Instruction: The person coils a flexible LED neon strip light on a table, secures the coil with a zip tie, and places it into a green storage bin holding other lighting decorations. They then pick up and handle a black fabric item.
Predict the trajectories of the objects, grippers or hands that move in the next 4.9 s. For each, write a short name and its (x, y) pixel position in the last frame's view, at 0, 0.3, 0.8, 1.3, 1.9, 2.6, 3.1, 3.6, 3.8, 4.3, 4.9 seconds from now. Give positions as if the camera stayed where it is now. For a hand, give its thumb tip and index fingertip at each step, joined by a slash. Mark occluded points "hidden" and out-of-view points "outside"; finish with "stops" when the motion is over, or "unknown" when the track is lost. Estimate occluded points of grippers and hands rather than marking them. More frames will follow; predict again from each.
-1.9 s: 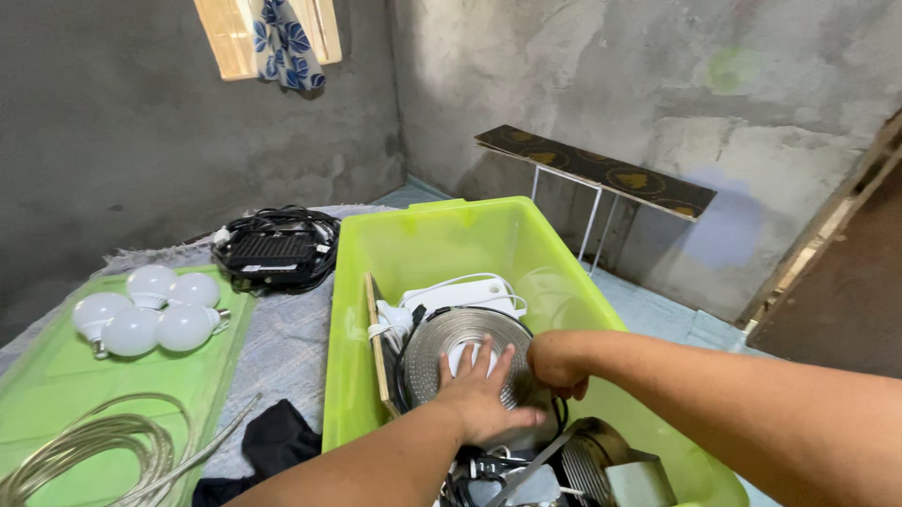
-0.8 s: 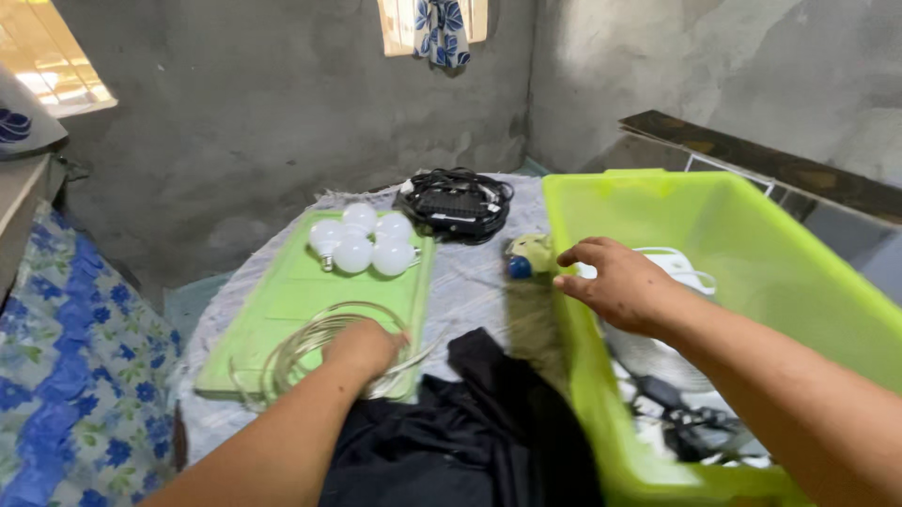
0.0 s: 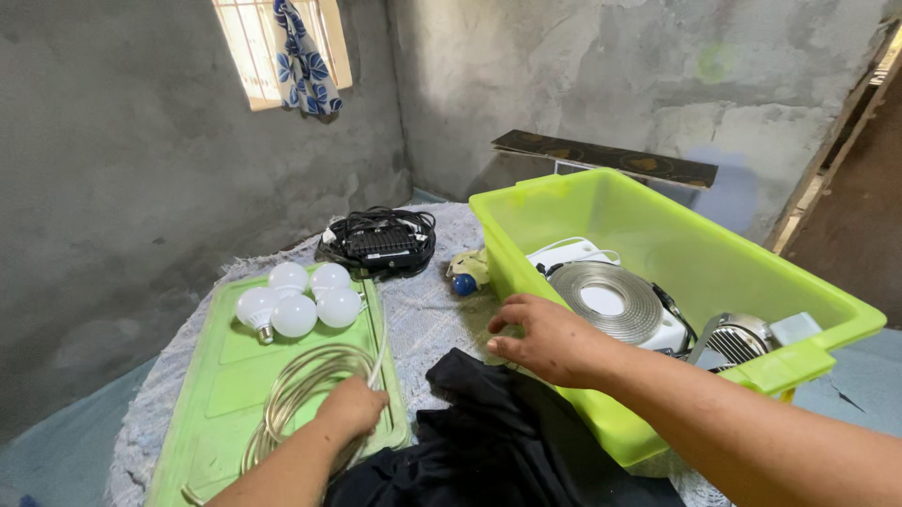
loose coil of clear LED strip: (313, 408) (345, 369) (450, 367) (500, 356) (513, 363) (531, 339) (584, 317) (568, 390) (545, 411) (511, 391) (408, 373)
left hand: (384, 397)/(368, 406) (386, 312)/(369, 332) (492, 327)/(474, 335) (475, 268)/(477, 255) (467, 330)/(450, 308) (437, 299)/(450, 312) (473, 243)/(510, 264) (511, 314)/(531, 348) (474, 291)/(519, 359) (423, 261)/(491, 317) (374, 265)/(392, 293)
right hand: (490, 346)/(495, 333) (491, 348)/(493, 334) (479, 351)/(461, 252) (542, 263)/(545, 262) (567, 284)/(574, 296) (560, 291)/(570, 303) (561, 276)/(561, 281) (562, 309)/(525, 307) (539, 273)/(518, 285) (513, 281)/(487, 292) (552, 309)/(548, 309)

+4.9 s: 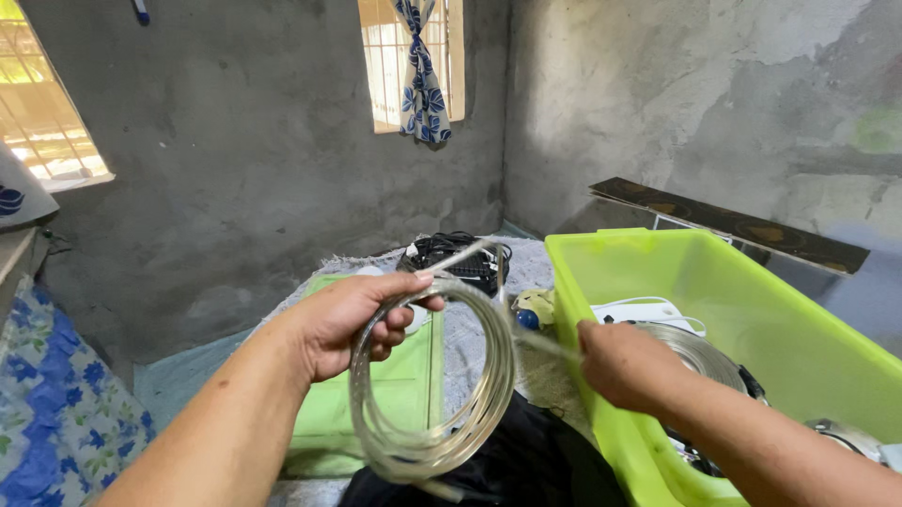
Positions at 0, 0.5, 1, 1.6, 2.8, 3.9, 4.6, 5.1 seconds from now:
loose coil of clear LED strip: (434, 380) (365, 349) (453, 361) (560, 327) (708, 338) (688, 370) stops
left hand: (424, 278)/(436, 306) (377, 256)/(390, 277) (478, 266)/(491, 307) (597, 213)/(581, 259) (650, 303)/(653, 311) (651, 355)/(624, 322) (676, 333)/(672, 317) (511, 360)/(496, 341)
right hand: (594, 359)/(592, 358) (538, 463)/(540, 463) (509, 371)/(501, 374) (586, 229)/(574, 217) (734, 280)/(727, 312) (727, 337)/(715, 334) (718, 340)/(707, 323) (663, 321)/(652, 317)

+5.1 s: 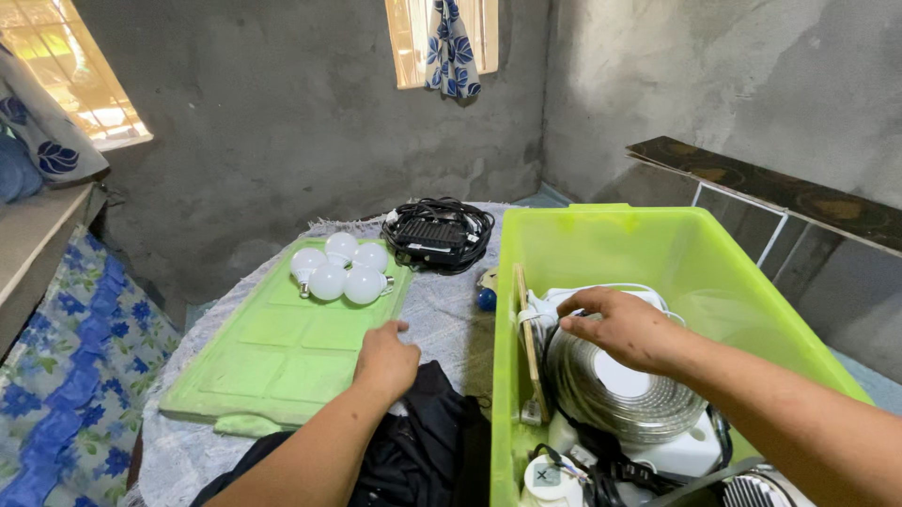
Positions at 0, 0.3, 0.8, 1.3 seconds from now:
black fabric item: (416, 453) (416, 453) (405, 466) (356, 446)
left hand: (412, 347)/(406, 324) (416, 422)/(398, 434) (391, 493)/(404, 472) (303, 371)/(312, 359)
right hand: (564, 322)/(566, 314) (517, 337)/(519, 328) (449, 347)/(460, 341) (412, 491)/(442, 440)

